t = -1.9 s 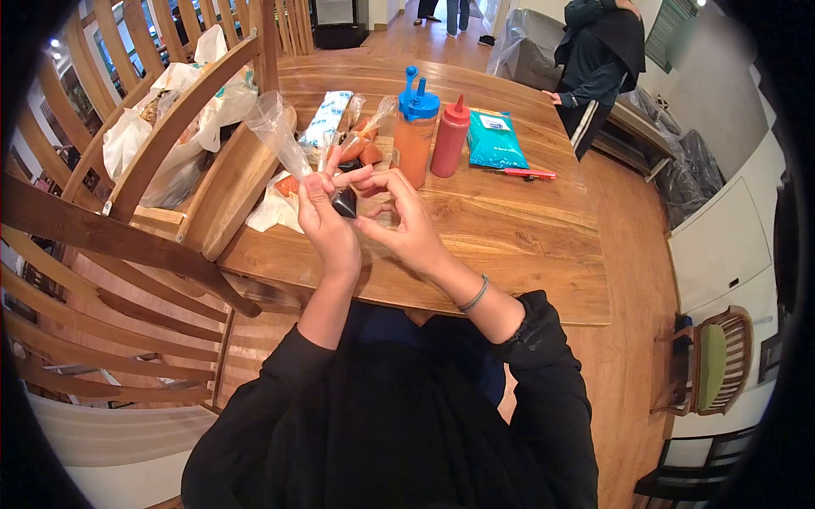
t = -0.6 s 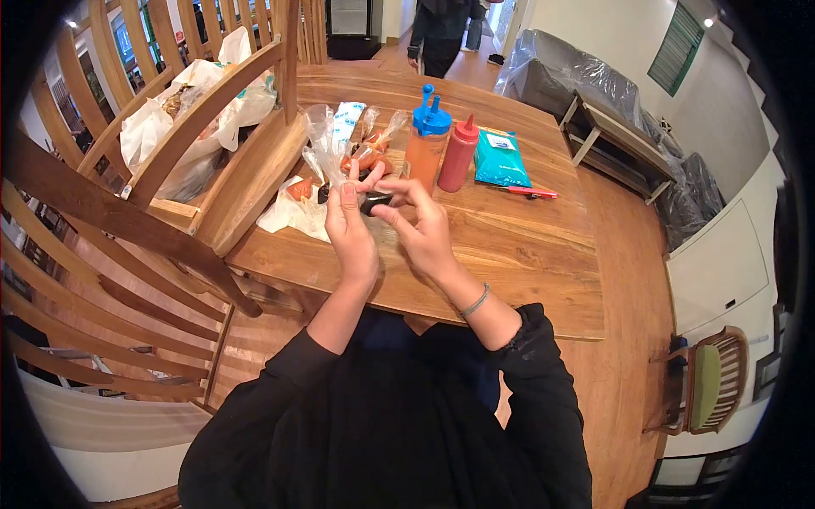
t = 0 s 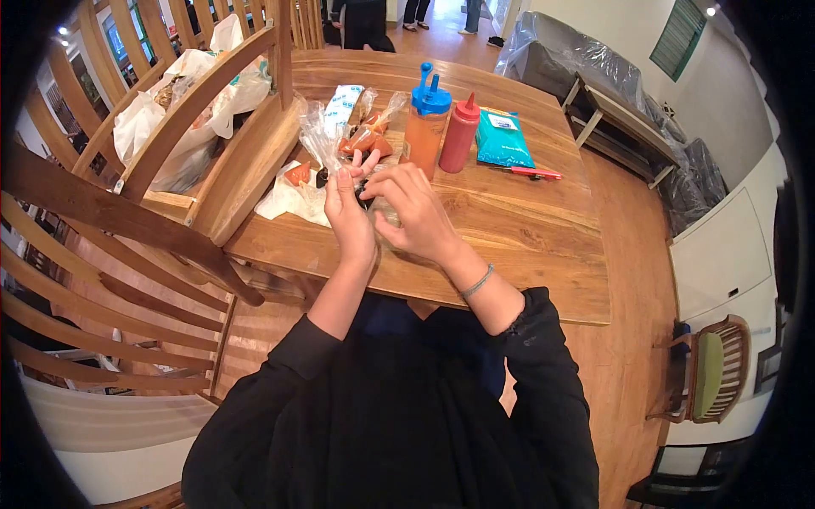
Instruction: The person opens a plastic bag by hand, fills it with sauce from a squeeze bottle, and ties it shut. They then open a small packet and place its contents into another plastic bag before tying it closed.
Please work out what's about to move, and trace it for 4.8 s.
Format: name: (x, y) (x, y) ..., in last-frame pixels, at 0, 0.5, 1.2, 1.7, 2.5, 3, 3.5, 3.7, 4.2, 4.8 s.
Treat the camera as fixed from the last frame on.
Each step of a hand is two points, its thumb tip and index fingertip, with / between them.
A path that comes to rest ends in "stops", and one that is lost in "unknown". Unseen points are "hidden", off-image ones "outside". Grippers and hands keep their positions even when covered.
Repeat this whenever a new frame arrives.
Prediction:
small plastic bag of dark sauce: (360, 193) (374, 196) (372, 189) (367, 191) (375, 196) (391, 204) (382, 192) (379, 191) (405, 204) (394, 188)
left hand: (341, 168)/(363, 172) (354, 171)/(373, 174) (347, 171)/(370, 175) (344, 173)/(366, 175) (354, 174)/(376, 176) (388, 179)/(398, 191) (363, 167)/(380, 172) (369, 168)/(384, 163) (418, 202)/(417, 182) (392, 192)/(399, 182)
right hand: (380, 210)/(375, 192) (390, 184)/(387, 176) (383, 186)/(386, 169) (380, 201)/(383, 178) (391, 182)/(389, 204) (398, 183)/(391, 160) (414, 164)/(409, 162) (406, 179)/(404, 173) (409, 179)/(415, 176) (411, 189)/(402, 170)

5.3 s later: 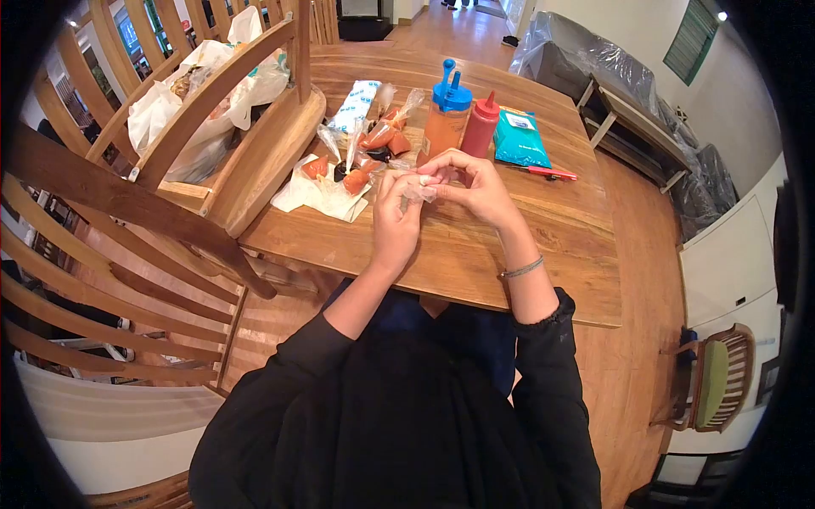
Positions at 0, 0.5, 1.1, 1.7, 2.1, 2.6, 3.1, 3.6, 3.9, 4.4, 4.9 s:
small plastic bag of dark sauce: (419, 190) (432, 199) (438, 206) (441, 209) (440, 208) (438, 201) (436, 198) stops
left hand: (422, 189)/(430, 183) (437, 201)/(442, 193) (439, 202)/(444, 198) (436, 198)/(440, 195) (434, 198)/(436, 192) (435, 190)/(432, 186) (434, 189)/(432, 184) (436, 191)/(435, 183) (431, 186)/(423, 169) (422, 182)/(417, 176) (429, 186)/(427, 175)
right hand: (428, 193)/(421, 169) (437, 201)/(442, 178) (439, 205)/(450, 182) (439, 203)/(447, 180) (441, 200)/(442, 187) (447, 188)/(453, 184) (443, 186)/(444, 175) (447, 185)/(448, 180) (444, 186)/(448, 181) (438, 192)/(438, 187) (435, 184)/(437, 178)

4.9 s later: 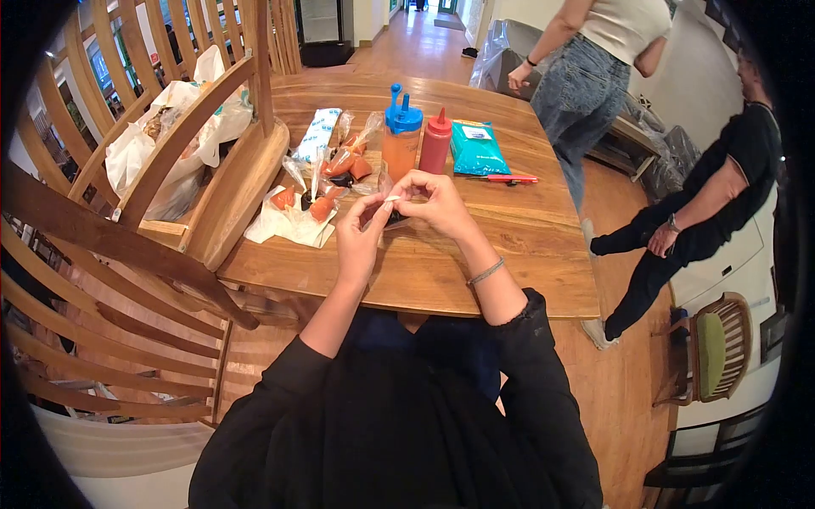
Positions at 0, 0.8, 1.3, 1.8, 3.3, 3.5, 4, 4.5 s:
small plastic bag of dark sauce: (393, 214) (374, 209) (366, 205) (373, 206) (374, 202) (374, 204) (373, 206) (379, 213)
left hand: (388, 206)/(386, 195) (375, 206)/(374, 202) (364, 204)/(366, 202) (373, 206)/(379, 209) (370, 200)/(379, 194) (368, 201)/(376, 194) (373, 202)/(365, 196) (383, 210)/(373, 209)
right hand: (394, 203)/(395, 198) (384, 203)/(393, 189) (378, 200)/(392, 190) (382, 198)/(385, 187) (388, 196)/(380, 184) (384, 197)/(378, 185) (384, 199)/(380, 190) (389, 195)/(387, 192)

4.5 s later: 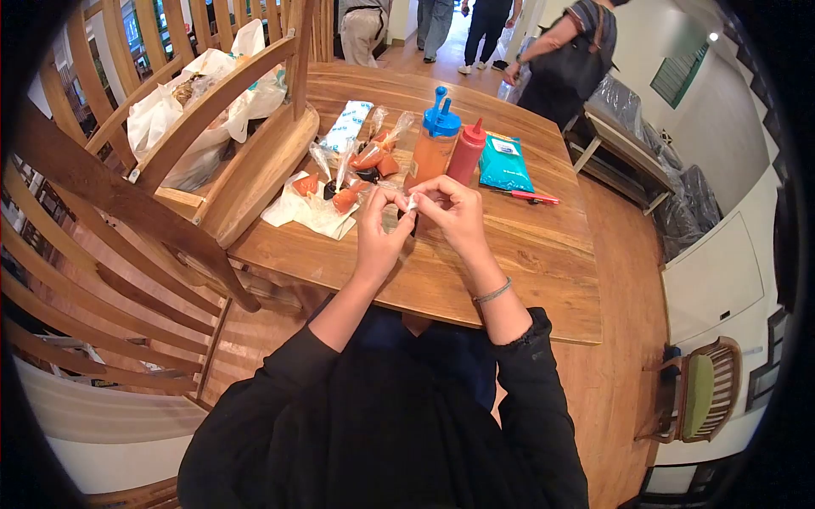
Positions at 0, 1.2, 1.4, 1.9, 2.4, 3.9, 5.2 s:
small plastic bag of dark sauce: (406, 214) (394, 218) (393, 220) (414, 204) (427, 211) (426, 226) (324, 180)
left hand: (411, 211)/(401, 209) (412, 206)/(403, 206) (410, 208)/(404, 204) (416, 206)/(417, 213) (427, 214)/(426, 224) (424, 208)/(430, 229) (333, 182)/(309, 146)
right hand: (419, 197)/(417, 193) (420, 192)/(422, 191) (417, 194)/(421, 192) (423, 189)/(427, 185) (446, 178)/(449, 173) (431, 193)/(446, 191) (461, 175)/(481, 150)

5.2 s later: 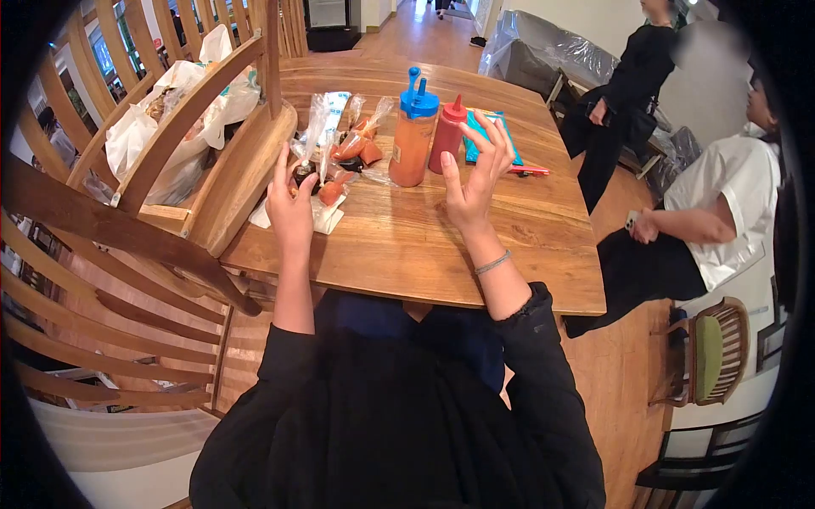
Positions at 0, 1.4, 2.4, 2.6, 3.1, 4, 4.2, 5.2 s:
left hand: (315, 176)/(286, 144) (308, 186)/(306, 172) unknown
right hand: (443, 154)/(462, 127) (495, 491)/outside (699, 331)/(650, 171) (685, 339)/(660, 187) (670, 342)/(669, 178) (622, 149)/(608, 92) (500, 106)/(518, 84) (486, 129)/(503, 110)

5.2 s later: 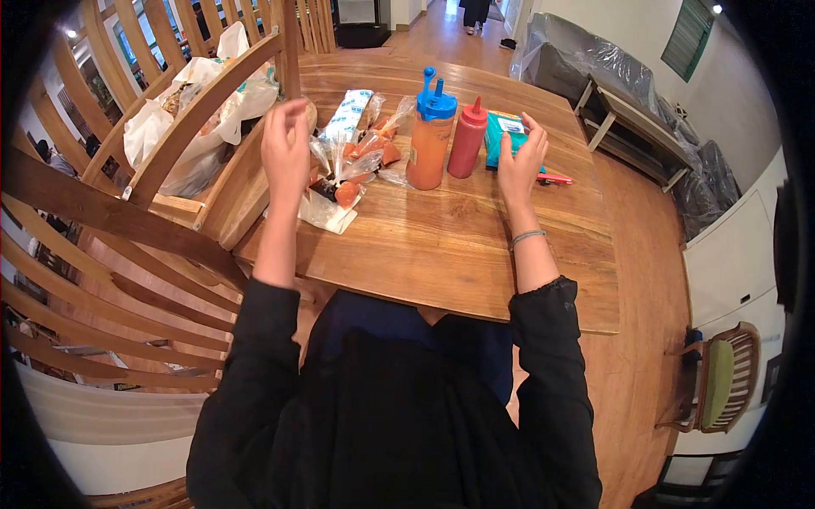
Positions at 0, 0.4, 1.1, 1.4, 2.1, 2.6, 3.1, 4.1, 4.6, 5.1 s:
empty clear plastic bag: hidden hidden hidden hidden (326, 113) (323, 112) (318, 107) (407, 256) (407, 244) (408, 240)
left hand: (307, 118)/(307, 105) (330, 123)/(334, 117) (324, 138)/(337, 132) (326, 136)/(331, 132) (321, 107)/(317, 106) (315, 102)/(315, 98) (299, 96)/(300, 84) (403, 260)/(401, 251) (379, 240)/(372, 230) (399, 261)/(388, 242)
right hand: (507, 133)/(525, 115) (506, 137)/(522, 118) (500, 141)/(512, 124) (499, 143)/(509, 125) (498, 144)/(505, 129) (498, 144)/(503, 131) (503, 143)/(509, 128) (411, 259)/(427, 238) (412, 259)/(421, 242) (408, 260)/(411, 250)

